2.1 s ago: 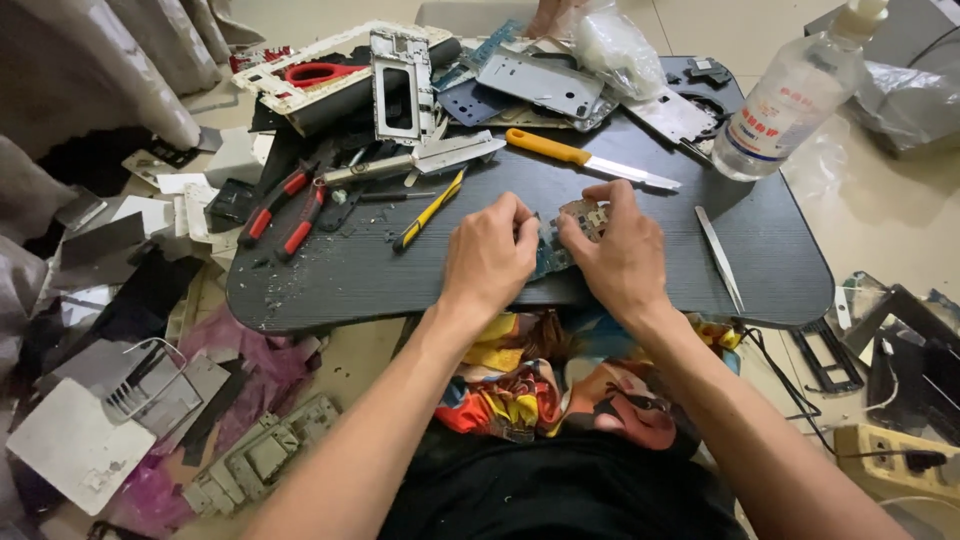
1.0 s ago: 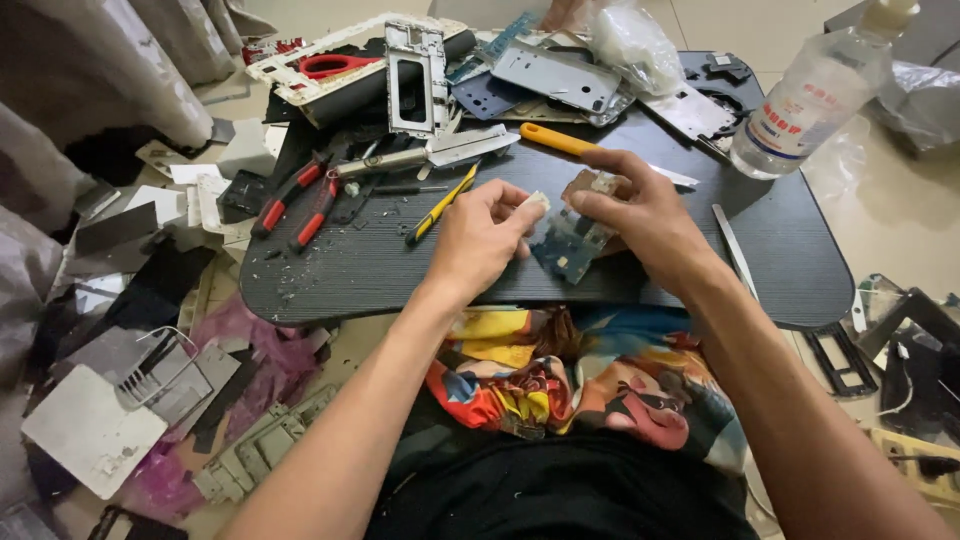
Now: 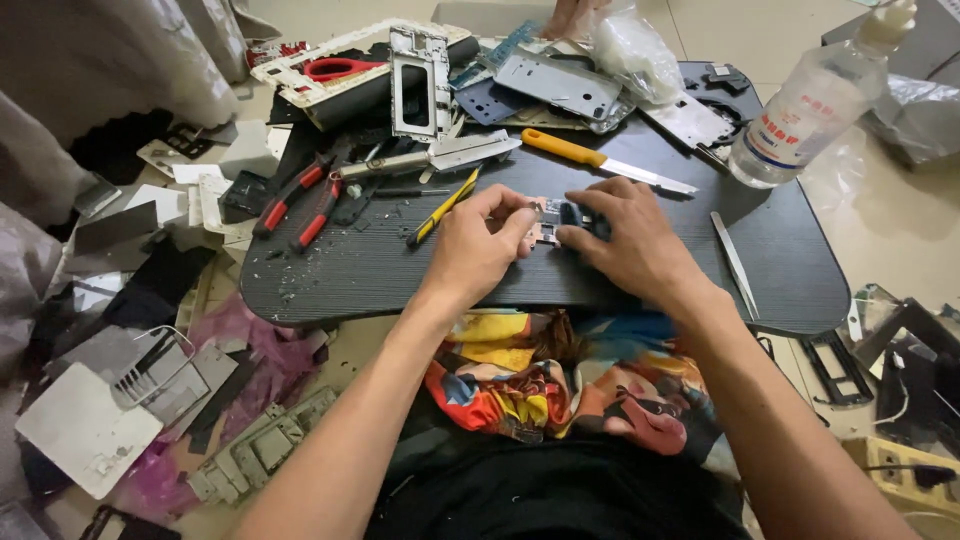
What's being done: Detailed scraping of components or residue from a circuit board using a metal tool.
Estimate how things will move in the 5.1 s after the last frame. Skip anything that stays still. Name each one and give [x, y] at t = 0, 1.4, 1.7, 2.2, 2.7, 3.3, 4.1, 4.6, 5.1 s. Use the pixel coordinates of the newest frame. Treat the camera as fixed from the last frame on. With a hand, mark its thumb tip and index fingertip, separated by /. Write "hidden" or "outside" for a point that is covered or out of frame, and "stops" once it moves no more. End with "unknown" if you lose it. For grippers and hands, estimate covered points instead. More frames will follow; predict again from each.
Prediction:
small metal scraping tool: [537, 210] [545, 237] [545, 236] [545, 234] [545, 231] [546, 233] [545, 231] [542, 232] [527, 194]
left hand: [529, 217]/[535, 216] [540, 229]/[530, 240] [540, 231]/[531, 236] [537, 229]/[529, 236] [539, 229]/[530, 235] [541, 235]/[534, 242] [538, 224]/[529, 229] [534, 225]/[529, 233] [526, 203]/[521, 209]
right hand: [559, 230]/[571, 196] [550, 250]/[549, 210] [549, 248]/[545, 210] [551, 249]/[548, 212] [544, 248]/[554, 208] [545, 249]/[553, 214] [545, 246]/[552, 211] [540, 247]/[551, 210] [548, 241]/[579, 185]

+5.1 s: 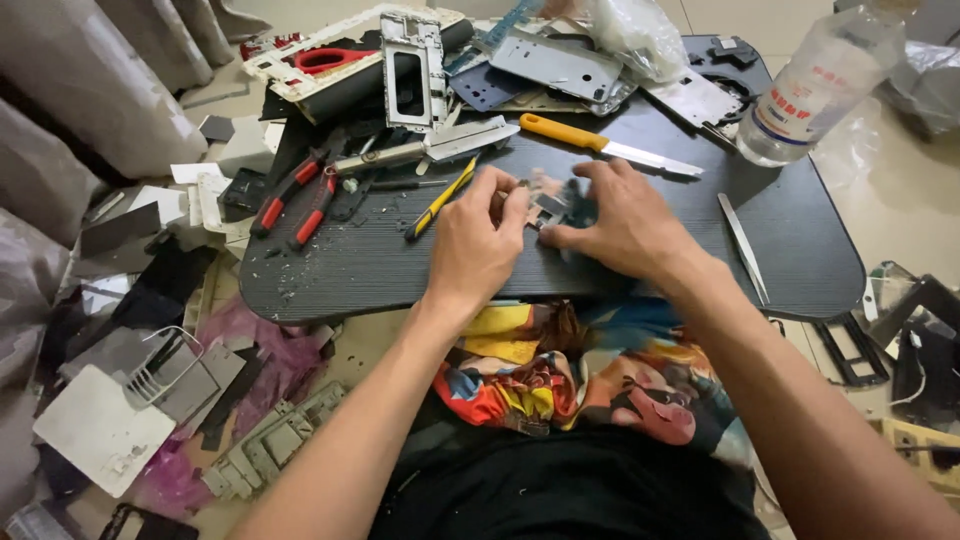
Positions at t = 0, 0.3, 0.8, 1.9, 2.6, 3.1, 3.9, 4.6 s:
blue and copper circuit board: [557, 202] [571, 184] [569, 187] [577, 190] [587, 183] [582, 188] stops
small metal scraping tool: [523, 185] [517, 181] [533, 190] [539, 200] stops
left hand: [523, 195]/[519, 201] [515, 194]/[514, 199] [531, 202]/[533, 212] [541, 211]/[538, 226] [538, 209]/[540, 229] [537, 211]/[544, 216] stops
right hand: [548, 232]/[578, 173] [574, 170]/[577, 177] [582, 183]/[586, 170] [580, 179]/[591, 172] [591, 172]/[599, 170] [583, 176]/[594, 173] stops

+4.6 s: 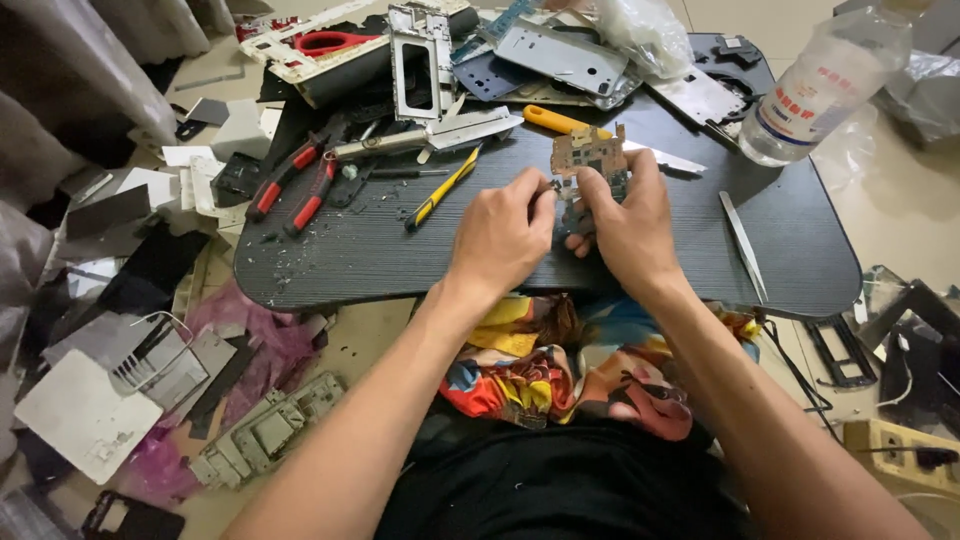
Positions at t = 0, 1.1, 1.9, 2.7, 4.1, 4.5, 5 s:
left hand: [550, 196]/[549, 205] [549, 187]/[544, 208] [542, 182]/[543, 203] [544, 186]/[546, 204] [553, 194]/[549, 214] [559, 204]/[556, 231] [545, 192]/[551, 208]
right hand: [590, 168]/[602, 166] [582, 174]/[592, 168] [579, 174]/[596, 165] [580, 176]/[595, 166] [598, 170]/[601, 165] [600, 169]/[600, 166] [609, 162]/[601, 158]

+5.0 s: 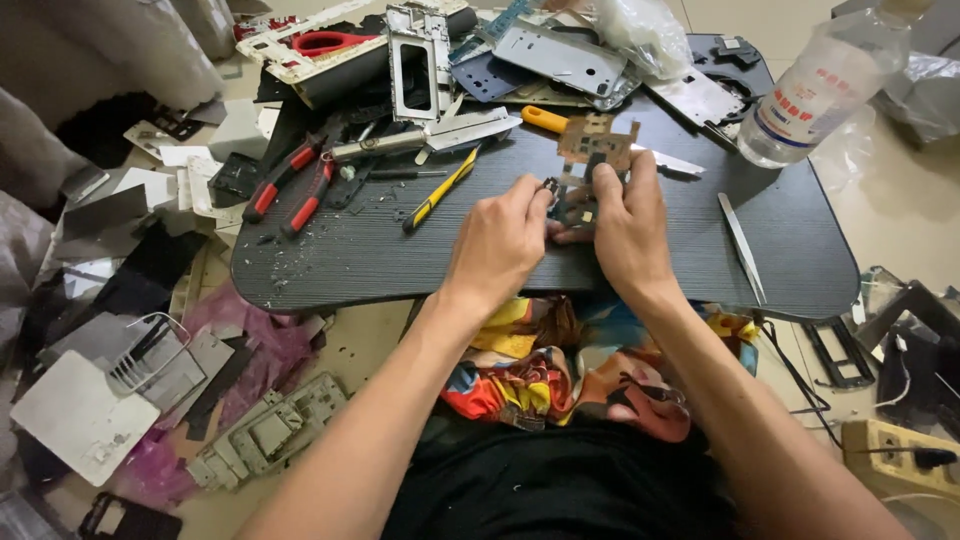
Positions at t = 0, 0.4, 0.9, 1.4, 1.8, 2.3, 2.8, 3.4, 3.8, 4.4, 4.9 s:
blue and copper circuit board: [588, 172] [582, 178] [577, 183] stops
right hand: [607, 163]/[599, 158] [596, 169]/[591, 163] [594, 175]/[588, 174] [595, 174]/[589, 176] [590, 175]/[584, 181] [590, 173]/[581, 181] [582, 173]/[573, 174] [581, 177]/[573, 177] [586, 173]/[576, 178] [582, 175]/[573, 186] [585, 172]/[578, 178]

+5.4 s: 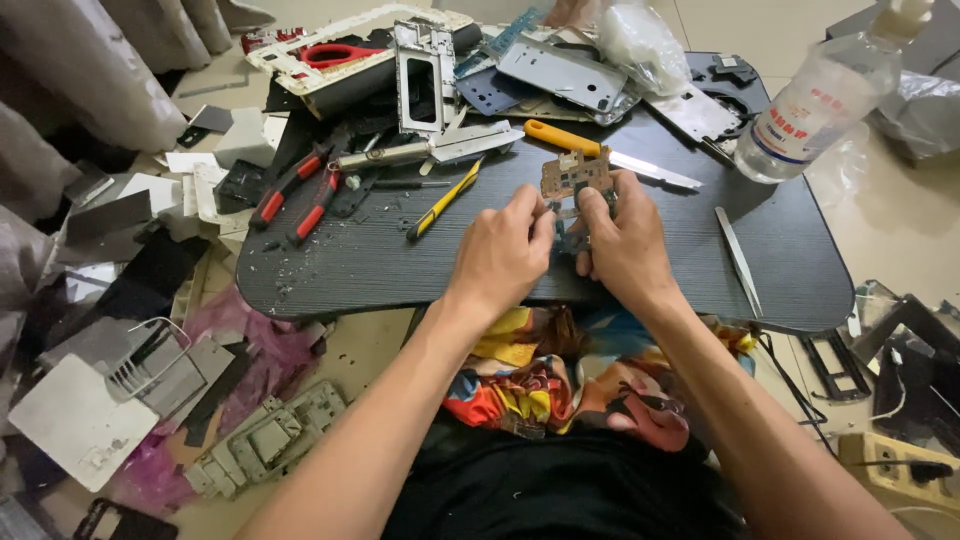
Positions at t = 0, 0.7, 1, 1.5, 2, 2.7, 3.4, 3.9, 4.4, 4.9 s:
blue and copper circuit board: [573, 197] [578, 196] [591, 190] [590, 196] [586, 188] [610, 206] [579, 209] [568, 241] stops
small metal scraping tool: [550, 207] [549, 199] [545, 190] [553, 199] [536, 184] [534, 182] [539, 191] [546, 211] stops
left hand: [549, 220]/[543, 225] [548, 210]/[542, 219] [545, 198]/[542, 213] [556, 206]/[554, 220] [541, 192]/[544, 213] [533, 187]/[533, 201] [537, 200]/[534, 204] [541, 214]/[533, 222] stops
right hand: [591, 189]/[581, 193] [594, 185]/[588, 193] [599, 183]/[602, 187] [599, 188]/[600, 189] [600, 180]/[599, 176] [616, 202]/[626, 203] [573, 213]/[621, 164] [549, 262]/[566, 214] stops

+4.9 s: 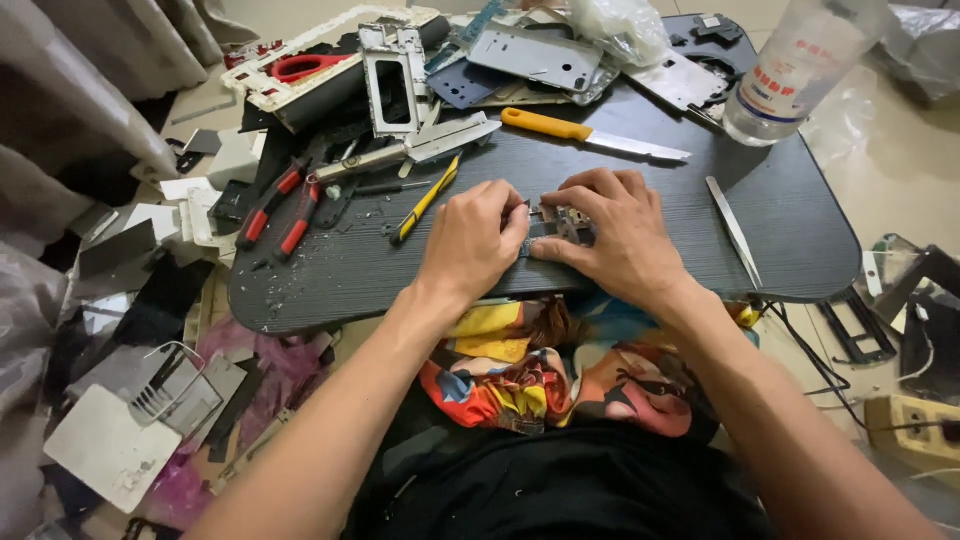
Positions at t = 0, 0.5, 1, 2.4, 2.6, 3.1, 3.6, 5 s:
small metal scraping tool: [526, 204] [529, 205] [527, 204] [525, 203] [526, 201] [526, 201] [519, 186] [514, 195]

